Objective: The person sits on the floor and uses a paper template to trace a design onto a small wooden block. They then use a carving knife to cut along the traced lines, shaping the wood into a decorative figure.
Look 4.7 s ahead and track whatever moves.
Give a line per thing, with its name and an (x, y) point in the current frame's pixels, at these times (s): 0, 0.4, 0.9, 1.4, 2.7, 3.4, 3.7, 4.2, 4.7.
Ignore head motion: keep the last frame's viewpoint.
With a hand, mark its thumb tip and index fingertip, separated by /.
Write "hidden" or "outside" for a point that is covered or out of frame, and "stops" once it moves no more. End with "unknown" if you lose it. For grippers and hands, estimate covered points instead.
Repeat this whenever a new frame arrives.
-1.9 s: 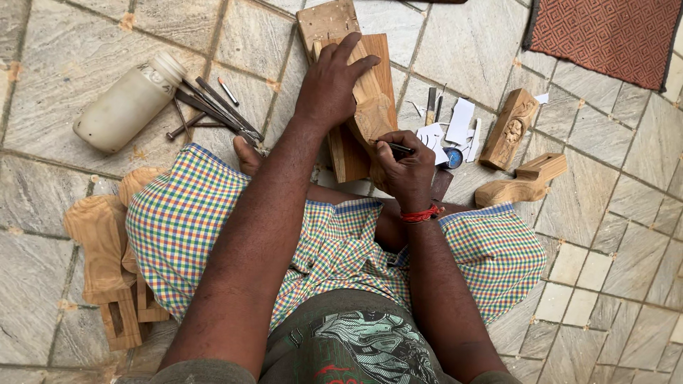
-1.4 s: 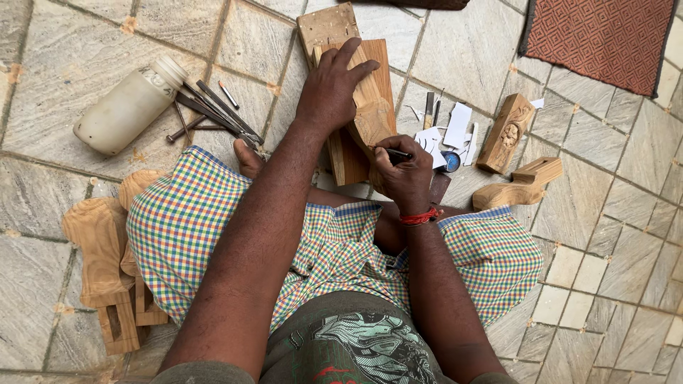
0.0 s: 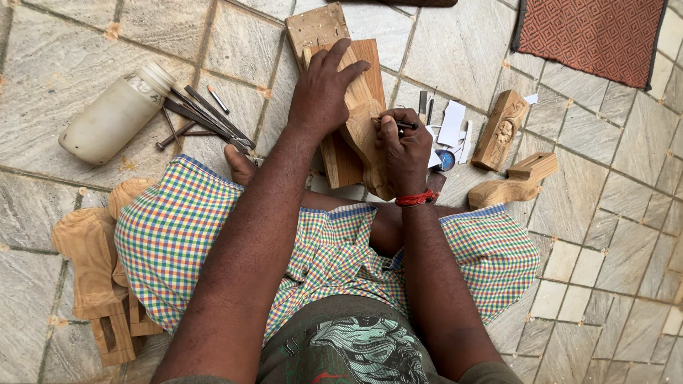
black pen: (397, 124) (400, 121) (397, 122) (405, 120) (397, 123) (399, 130) (397, 131) (395, 138) (388, 142)
right hand: (387, 118)/(382, 120) (393, 114)/(389, 114) (388, 115)/(384, 117) (396, 111)/(392, 111) (390, 117)/(387, 117) (388, 120)/(387, 121) (388, 124)/(385, 125) (385, 130)/(383, 131) (378, 139)/(376, 139)

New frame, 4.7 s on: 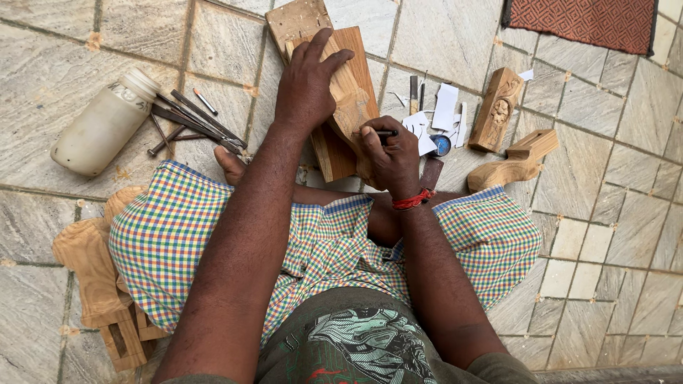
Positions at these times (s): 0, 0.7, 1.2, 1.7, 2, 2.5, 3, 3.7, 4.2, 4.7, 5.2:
carved wooden furniture leg: (348, 107) (349, 106) (349, 105) (349, 103) (349, 103) (346, 104) (346, 112) (324, 82) (313, 81) (317, 81) (319, 80)
black pen: (377, 132) (374, 113) (374, 115) (372, 122) (369, 126) (368, 113) (393, 109) (404, 113) (367, 101) stops
left hand: (318, 87)/(346, 55) (321, 86)/(345, 53) (321, 87)/(347, 54) (321, 85)/(346, 53) (322, 86)/(346, 53) (321, 87)/(345, 54) (326, 105)/(339, 65) (303, 38)/outside (270, 13)/outside (277, 12)/outside (278, 12)/outside
right hand: (366, 130)/(365, 130) (362, 107)/(362, 107) (364, 110)/(363, 113) (359, 118)/(359, 121) (354, 123)/(356, 126) (358, 110)/(356, 109) (397, 105)/(383, 105) (399, 109)/(390, 106) (350, 102)/(349, 95) (349, 102)/(346, 99) (350, 105)/(347, 103)

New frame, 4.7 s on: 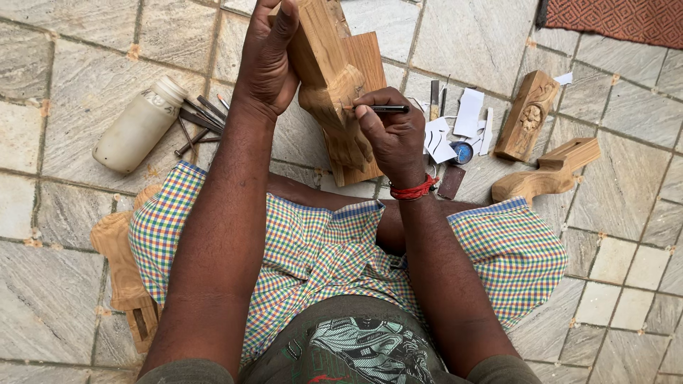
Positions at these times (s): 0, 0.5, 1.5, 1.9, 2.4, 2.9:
carved wooden furniture leg: (330, 85) (331, 84) (330, 91) (313, 124) stops
black pen: (379, 109) (379, 107) (423, 126) (387, 142) (359, 146) (359, 144)
left hand: (286, 21)/outside (286, 21)/outside (304, 36)/outside (271, 86)/(239, 69) (266, 89)/(236, 75) (267, 89)/(235, 75)
right hand: (361, 106)/(359, 102) (363, 109)/(361, 107) (403, 119)/(403, 117) (375, 136)/(375, 131) (348, 142)/(350, 136) (351, 141)/(351, 133)

